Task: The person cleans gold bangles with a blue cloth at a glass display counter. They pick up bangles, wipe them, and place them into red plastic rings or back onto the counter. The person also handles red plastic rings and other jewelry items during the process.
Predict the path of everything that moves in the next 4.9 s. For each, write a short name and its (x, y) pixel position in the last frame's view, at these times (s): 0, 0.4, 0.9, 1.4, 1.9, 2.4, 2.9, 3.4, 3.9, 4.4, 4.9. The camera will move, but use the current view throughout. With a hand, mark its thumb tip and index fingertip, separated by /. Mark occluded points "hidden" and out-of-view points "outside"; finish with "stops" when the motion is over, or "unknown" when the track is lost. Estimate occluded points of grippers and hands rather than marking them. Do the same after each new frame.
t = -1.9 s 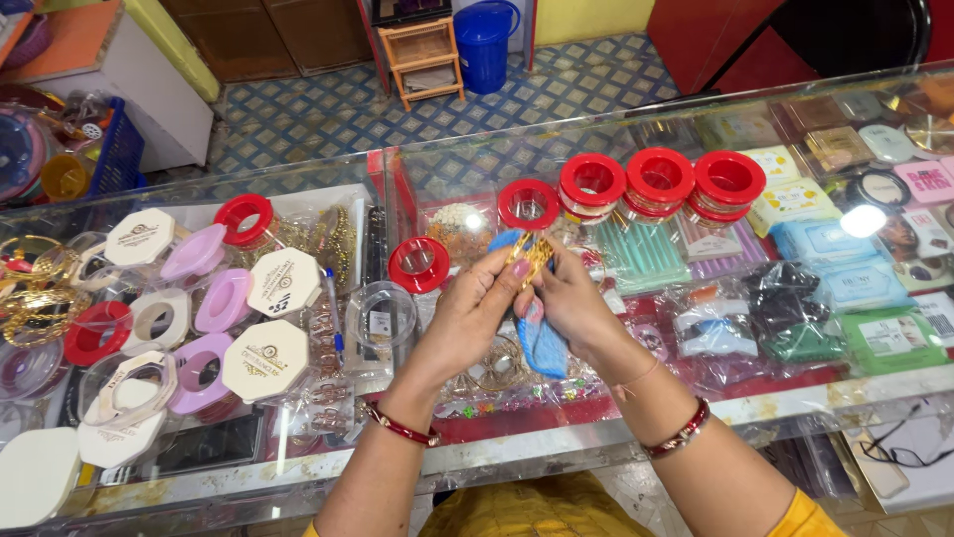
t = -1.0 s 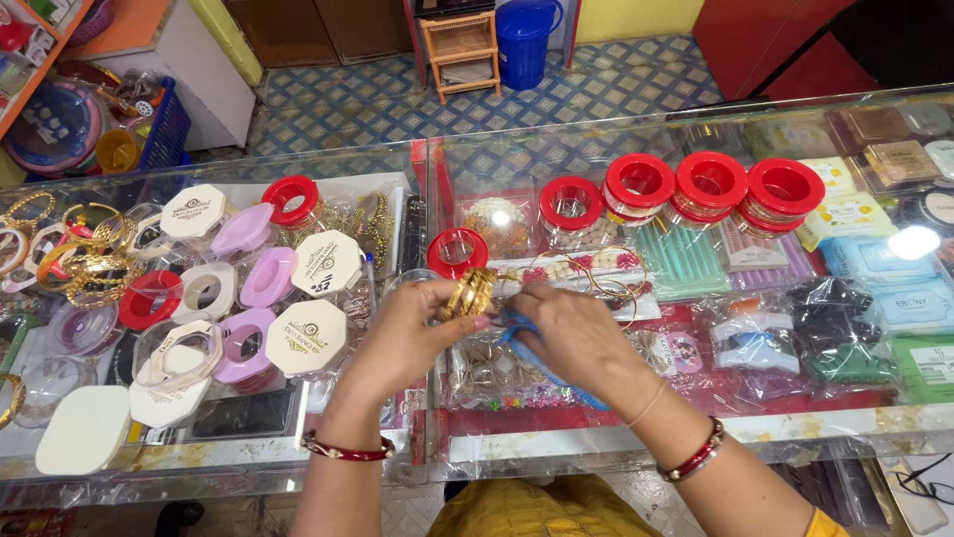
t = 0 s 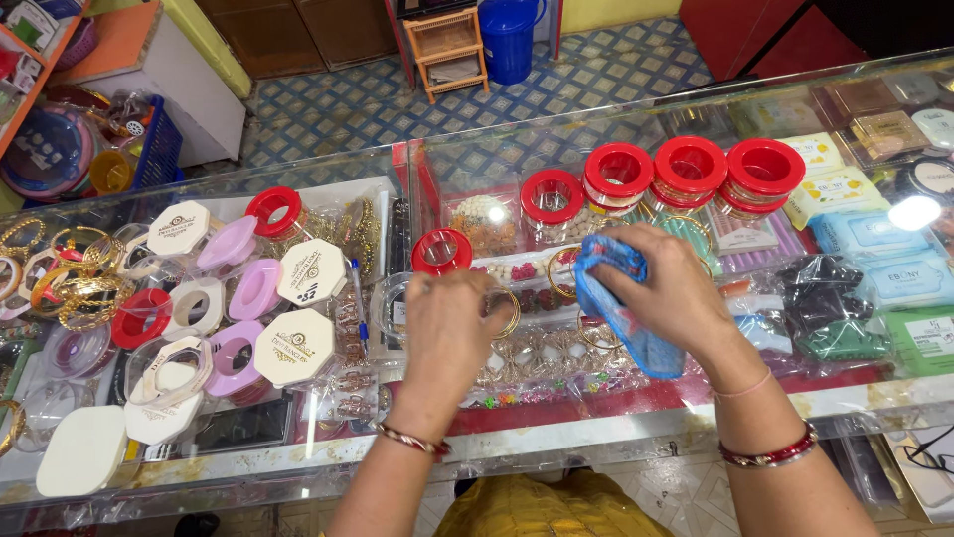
blue cloth with pink stars: (626, 306) (605, 271) (519, 231) (507, 218) (523, 302) (570, 306) (590, 224) (516, 254) (548, 282) (543, 274) (546, 274)
red plastic ring lid: (441, 252) (451, 242) (468, 242) (487, 242) (510, 243) (521, 236) (509, 235) (492, 252) (528, 250) stops
left hand: (507, 315)/(490, 287) (454, 246)/(441, 215) (495, 221)/(519, 215) (485, 211)/(517, 204) (494, 211)/(506, 220) (466, 199)/(507, 189) (476, 220)/(504, 214) (477, 223)/(490, 236) (506, 232)/(519, 217) (495, 239)/(513, 214) (507, 236)/(521, 200)
right hand: (596, 269)/(601, 238) (622, 222)/(613, 201) (517, 262)/(519, 202) (521, 257)/(509, 193) (523, 303)/(512, 257) (571, 219)/(542, 231) (592, 218)/(595, 174) (539, 272)/(507, 220) (556, 249)/(545, 218) (551, 258)/(536, 222) (552, 249)/(539, 214)

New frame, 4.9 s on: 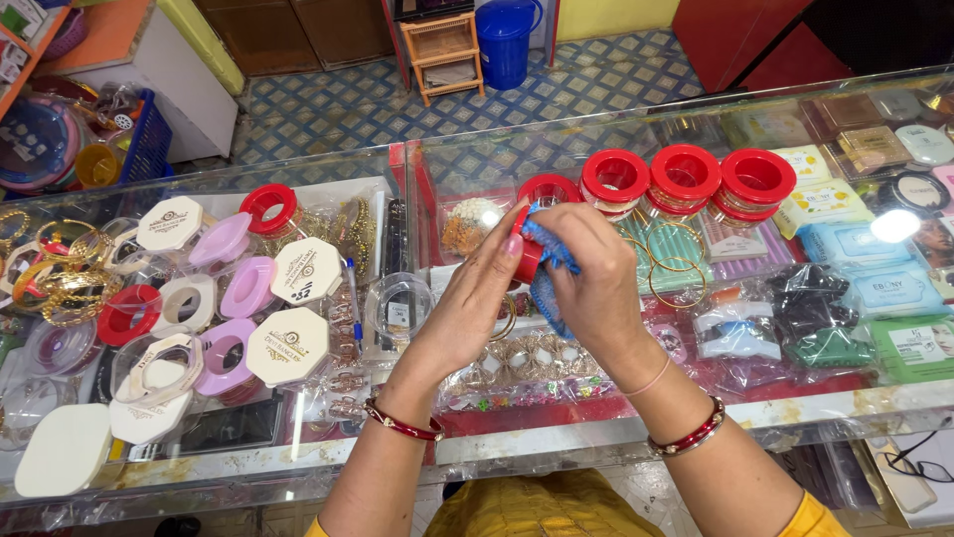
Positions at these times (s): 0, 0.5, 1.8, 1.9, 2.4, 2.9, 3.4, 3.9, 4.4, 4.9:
blue cloth with pink stars: (547, 276) (564, 310) (617, 355) (611, 344) (591, 335) (594, 305) (488, 289) (518, 299) (502, 281) (502, 308)
red plastic ring lid: (526, 251) (542, 239) (468, 236) (432, 244) stops
clear plastic bangle case: (396, 307) (396, 307) (396, 307) (396, 307) (396, 307) (397, 303) (454, 293) (473, 288) (472, 287) (480, 273)
left hand: (510, 237)/(523, 203) (532, 253)/(523, 179) (470, 274)/(440, 227) (465, 269)/(442, 217) (497, 358)/(490, 293) (420, 330)/(417, 319) (477, 285)/(484, 281) (475, 265)/(496, 280) (442, 230)/(479, 226) (447, 230)/(505, 229)
right hand: (554, 251)/(542, 217) (547, 242)/(537, 212) (576, 313)/(571, 292) (581, 303)/(580, 269) (569, 297)/(571, 275) (585, 251)/(584, 224) (504, 293)/(494, 230) (527, 289)/(509, 233) (485, 317)/(499, 263) (508, 334)/(495, 300)

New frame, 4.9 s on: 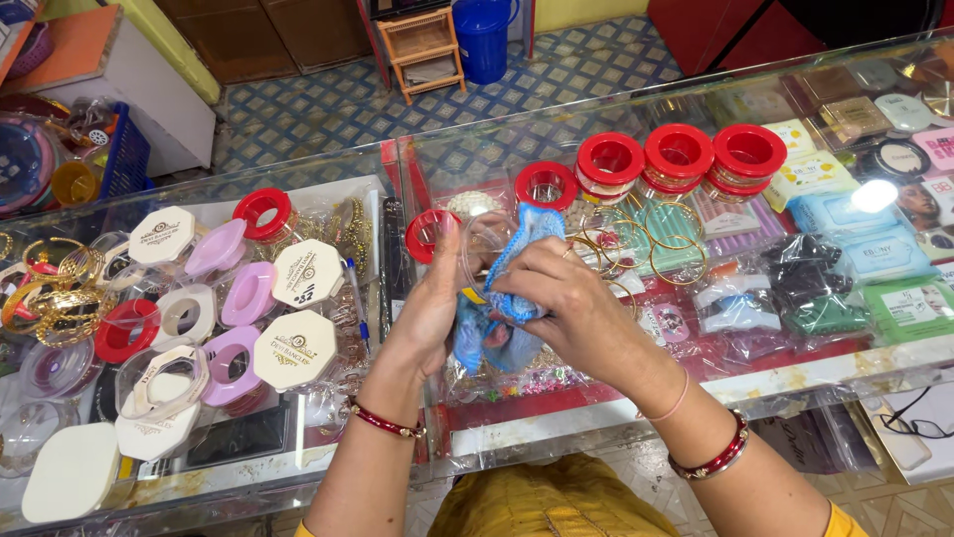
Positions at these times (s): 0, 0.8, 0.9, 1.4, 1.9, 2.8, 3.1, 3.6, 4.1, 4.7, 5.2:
blue cloth with pink stars: (507, 295) (517, 313) (517, 305) (559, 224) (546, 235) (595, 302) (618, 283) (641, 274) stops
clear plastic bangle case: (486, 260) (501, 242) (501, 244) (498, 246) (497, 258) (444, 254) (406, 286) (421, 301) (431, 305) (460, 304) (460, 305)
small set of gold bangles: (485, 306) (485, 306) (485, 306) (485, 306) (485, 306) (485, 306) (485, 306) (485, 306) (507, 287) (490, 281) (462, 300)
left hand: (446, 222)/(502, 218) (512, 264)/(501, 194) (510, 253)/(502, 194) (475, 222)/(498, 210) (479, 229)/(501, 223) (475, 262)/(436, 203) (434, 287)/(393, 254) (450, 317)/(396, 305) (455, 336)/(404, 282) (487, 336)/(418, 272) (486, 339)/(430, 270)
right hand: (514, 322)/(499, 289) (529, 313)/(516, 279) (527, 312)/(513, 279) (550, 258)/(506, 213) (537, 273)/(510, 239) (591, 252)/(570, 221) (621, 257)/(614, 213) (516, 349)/(488, 311) (521, 315)/(516, 299) (510, 292)/(505, 284) (484, 324)/(474, 310)

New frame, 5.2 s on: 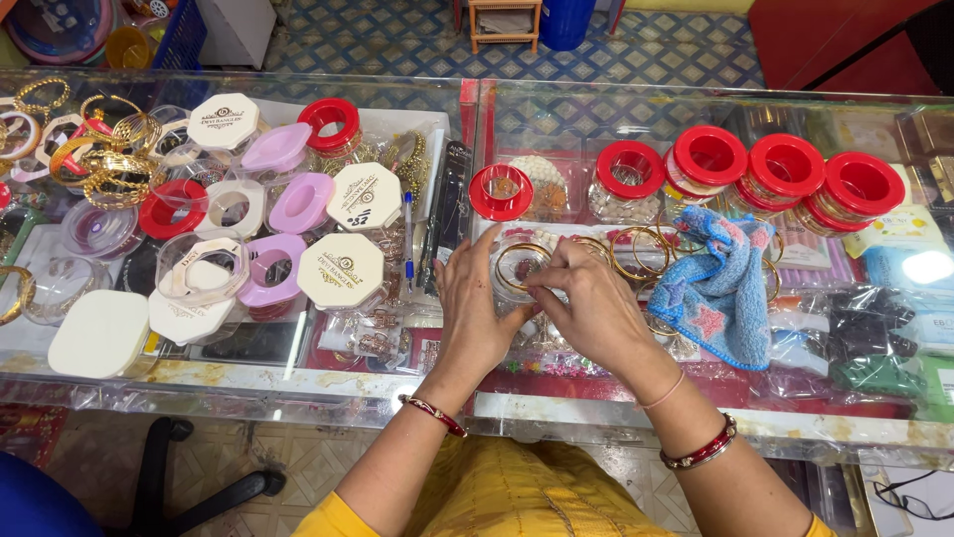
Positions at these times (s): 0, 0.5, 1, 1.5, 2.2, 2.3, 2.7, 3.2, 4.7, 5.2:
red plastic ring lid: (501, 192) (501, 192) (501, 192) (501, 192) (553, 189) (552, 209) (519, 251) (515, 255) stops
small set of gold bangles: (525, 267) (554, 265) (551, 259) (516, 271) (512, 262) (511, 261) (518, 263) (516, 265) hidden hidden
left hand: (532, 313)/(494, 228) (534, 308)/(504, 248) (535, 312)/(485, 233) (532, 311)/(512, 278) (527, 301)/(484, 243) (529, 302)/(480, 232) (532, 299)/(474, 216) (516, 301)/(478, 215) (508, 305)/(500, 216) (511, 307)/(495, 224)
right hand: (538, 298)/(530, 280) (586, 295)/(590, 284) (581, 274)/(582, 263) (536, 293)/(531, 280) (556, 210)/(558, 148) (544, 227)/(561, 176) (528, 284)/(548, 241) (523, 296)/(539, 230) (498, 288)/(540, 216) (501, 295)/(540, 219)

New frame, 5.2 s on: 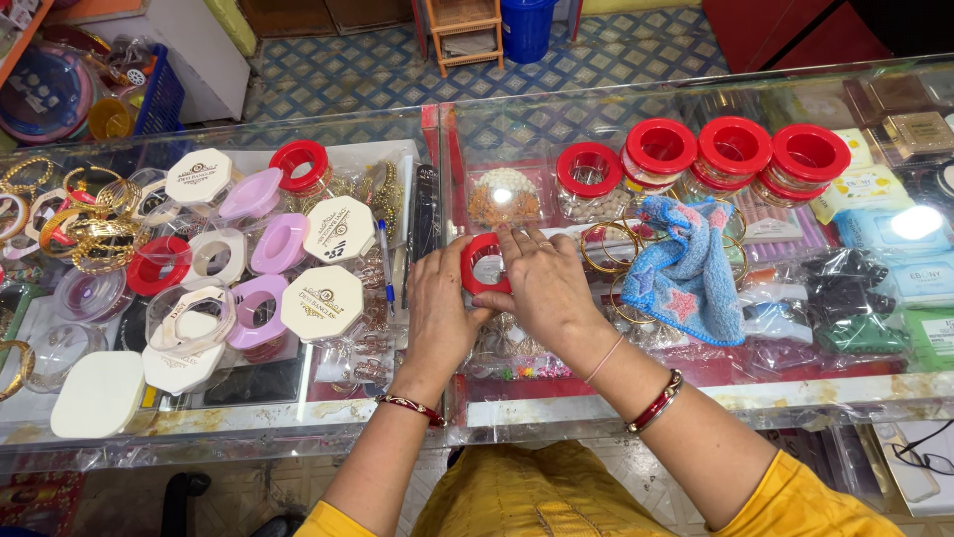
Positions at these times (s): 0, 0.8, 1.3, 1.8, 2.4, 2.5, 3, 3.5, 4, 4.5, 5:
blue cloth with pink stars: (686, 270) (686, 270) (686, 270) (686, 270) (705, 286) (711, 301) (701, 306) (831, 282) (580, 286) (488, 279) (485, 335)
red plastic ring lid: (489, 265) (545, 219) (593, 153) stops
clear plastic bangle case: (489, 279) (540, 234) (585, 174) stops
small set of gold bangles: hidden (541, 228) (586, 170) (582, 175) stops
bunch of gold bangles: (610, 246) (610, 246) (610, 246) (610, 246) (610, 246) (610, 246) (619, 244) (588, 241) (410, 212) (497, 301) (454, 228)
left hand: (492, 312)/(465, 235) (553, 261)/(525, 185) (599, 193)/(574, 117) (597, 198)/(566, 123) (625, 211)/(618, 165) (629, 253)/(623, 220) (626, 276)/(614, 248) (604, 263)/(592, 250) (422, 223)/(423, 221) (510, 314)/(522, 304) (456, 225)/(474, 210)
right hand: (481, 302)/(507, 225) (571, 237)/(575, 190) (617, 167)/(626, 128) (642, 188)/(645, 161) (748, 245)/(729, 225) (801, 235)/(776, 213) (729, 285)/(714, 263) (908, 251)/(896, 240) (610, 260)/(603, 216) (491, 336)/(494, 288) (517, 337)/(473, 326)

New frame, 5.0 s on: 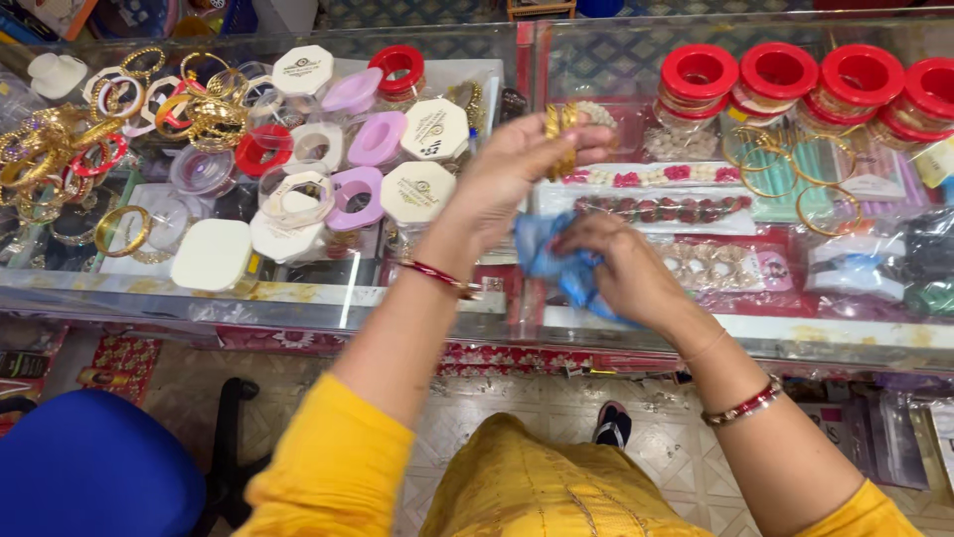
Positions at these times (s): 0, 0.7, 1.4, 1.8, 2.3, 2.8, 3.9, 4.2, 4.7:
blue cloth with pink stars: (563, 263) (586, 236) (570, 203) stops
bunch of gold bangles: (560, 140) (645, 111) (724, 187) (734, 183) (743, 181) (765, 185) (793, 187) (796, 188) (783, 187)
thin gold bangle: (757, 140) (757, 140) (767, 162) hidden hidden hidden hidden hidden hidden
thin gold bangle: (771, 169) (771, 169) (767, 167) (764, 165) (743, 185) hidden hidden hidden hidden
thin gold bangle: (829, 209) (829, 209) (829, 209) (829, 209) (829, 209) (848, 228) hidden hidden hidden
thin gold bangle: (824, 158) (824, 158) (824, 158) (824, 158) (824, 158) (824, 158) (768, 199) hidden hidden
left hand: (576, 127)/(590, 119) (673, 132)/(671, 109) (731, 219)/(743, 178) (734, 205)/(751, 171) (737, 206)/(754, 166) (758, 213)/(772, 174) (789, 213)/(798, 175) (792, 215)/(800, 179) (792, 195)/(787, 180)
right hand: (604, 262)/(561, 245) (620, 221)/(627, 159) (786, 191)/(781, 193) (798, 191)/(802, 163) (779, 192)/(769, 193) (834, 233)/(842, 233) (820, 212)/(809, 206) (810, 215)/(801, 211) (811, 215)/(801, 213)

